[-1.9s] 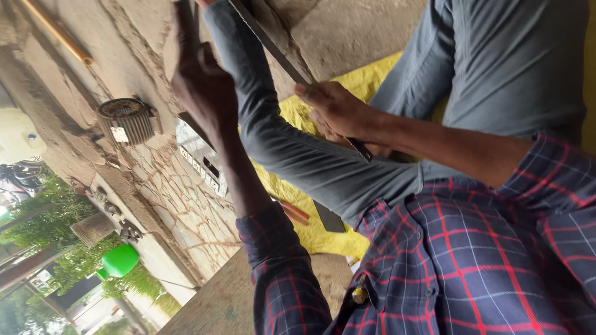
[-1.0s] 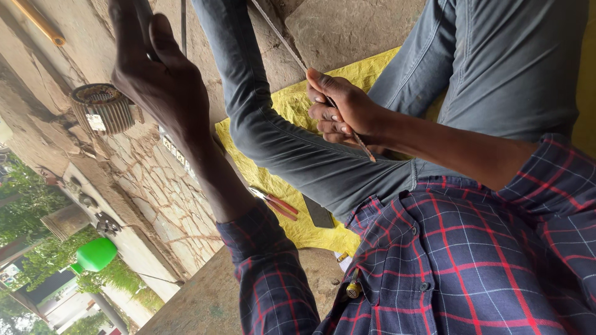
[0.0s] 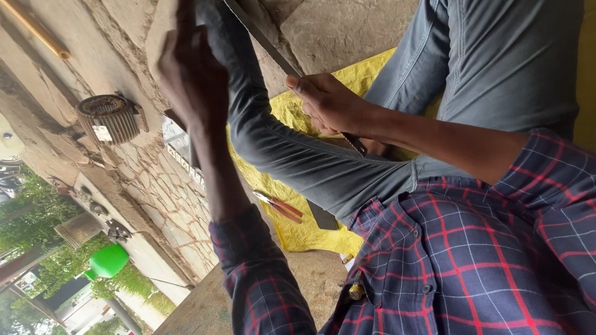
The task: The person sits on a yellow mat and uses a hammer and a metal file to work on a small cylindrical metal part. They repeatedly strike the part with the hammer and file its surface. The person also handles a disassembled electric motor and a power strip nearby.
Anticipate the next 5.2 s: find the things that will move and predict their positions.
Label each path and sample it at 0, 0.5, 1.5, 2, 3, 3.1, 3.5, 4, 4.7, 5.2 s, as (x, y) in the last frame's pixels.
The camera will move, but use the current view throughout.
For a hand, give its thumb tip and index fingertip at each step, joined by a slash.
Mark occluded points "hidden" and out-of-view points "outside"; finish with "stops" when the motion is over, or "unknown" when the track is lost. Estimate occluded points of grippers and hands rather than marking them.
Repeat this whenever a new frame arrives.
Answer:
metal-handled hammer: (185, 14) (102, 24) (159, 5) (150, 15) (133, 32) (185, 7) (190, 12) (298, 98) (274, 144) outside
long flat saw blade: (284, 63) (275, 63) (293, 57) (293, 60) (279, 61) (270, 48) (255, 19) (300, 62) (337, 110) (263, 219)
left hand: (197, 20)/outside (124, 50)/(74, 8) (180, 22)/outside (200, 24)/outside (167, 49)/(147, 24) (185, 24)/outside (203, 33)/outside (307, 87)/(290, 68) (340, 107)/(308, 71) (253, 112)/(237, 101)
right hand: (292, 78)/(312, 99) (284, 85)/(297, 116) (299, 78)/(316, 96) (299, 83)/(313, 103) (286, 76)/(305, 100) (277, 69)/(295, 96) (258, 29)/(283, 61) (355, 108)/(370, 123) (402, 149)/(419, 114) (279, 206)/(276, 199)

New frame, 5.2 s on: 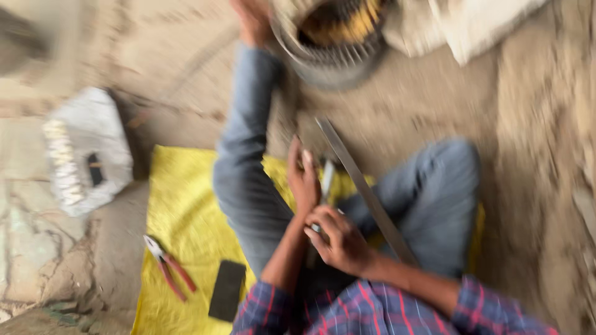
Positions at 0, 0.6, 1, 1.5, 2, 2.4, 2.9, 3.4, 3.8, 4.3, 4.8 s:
left hand: (311, 149)/(300, 134) (333, 161)/(322, 141) (344, 164)/(335, 142) (348, 164)/(341, 143) (352, 165)/(345, 142) (350, 164)/(344, 143) (350, 164)/(343, 142) (351, 164)/(345, 141) (352, 164)/(346, 142) (357, 162)/(352, 142) (359, 163)/(353, 141)
right hand: (310, 223)/(313, 216) (331, 175)/(338, 166) (343, 239)/(323, 229) (341, 330)/(330, 328) outside outside/(342, 332) (359, 160)/(357, 164) (366, 142)/(368, 146) (356, 147)/(362, 150) (360, 147)/(367, 150) (362, 146)/(367, 152)

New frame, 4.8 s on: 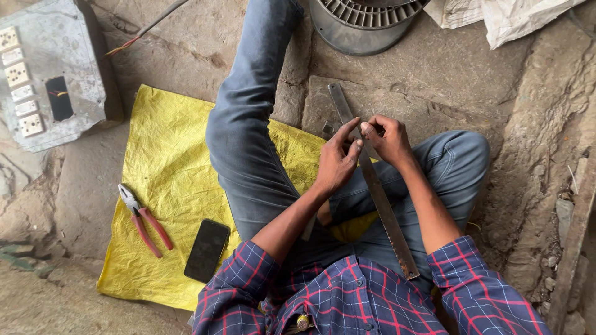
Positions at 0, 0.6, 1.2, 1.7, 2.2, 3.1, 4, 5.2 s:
left hand: (360, 143)/(357, 118) (360, 143)/(360, 123) (362, 142)/(361, 122) (361, 143)/(359, 123) (351, 141)/(347, 117) (348, 140)/(340, 115) (345, 136)/(344, 116) (346, 138)/(338, 108)
right hand: (363, 124)/(367, 131) (363, 125)/(366, 131) (364, 125)/(366, 130) (364, 126)/(366, 130) (352, 134)/(358, 126) (344, 139)/(354, 123) (346, 137)/(353, 122) (344, 134)/(352, 119)

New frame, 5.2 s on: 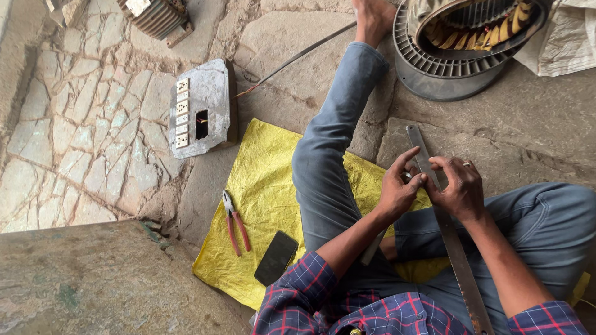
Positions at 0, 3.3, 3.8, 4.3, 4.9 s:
long flat saw blade: (449, 233) (426, 258) stops
large finned motor stator: (480, 17) hidden hidden (478, 57) (430, 41)

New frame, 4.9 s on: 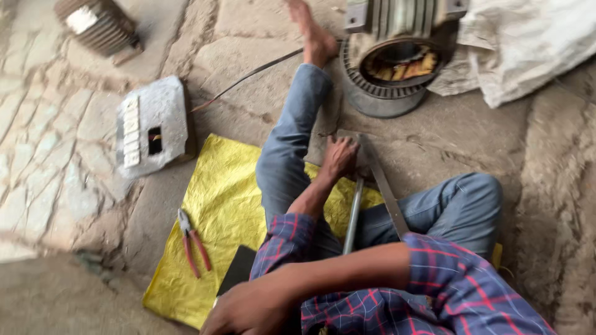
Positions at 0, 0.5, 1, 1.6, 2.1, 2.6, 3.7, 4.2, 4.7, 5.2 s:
left hand: (351, 159)/(353, 144) (349, 164)/(349, 151) (349, 161)/(351, 150) (346, 160)/(348, 153) (347, 160)/(350, 155) (349, 165)/(350, 156) (348, 152)/(348, 142) (385, 173)/(374, 145) (392, 181)/(391, 153) (391, 182)/(391, 154)
right hand: outside outside outside outside outside outside (376, 172)/(367, 173) (367, 176)/(365, 159) (371, 174)/(358, 162) (371, 173)/(358, 160)

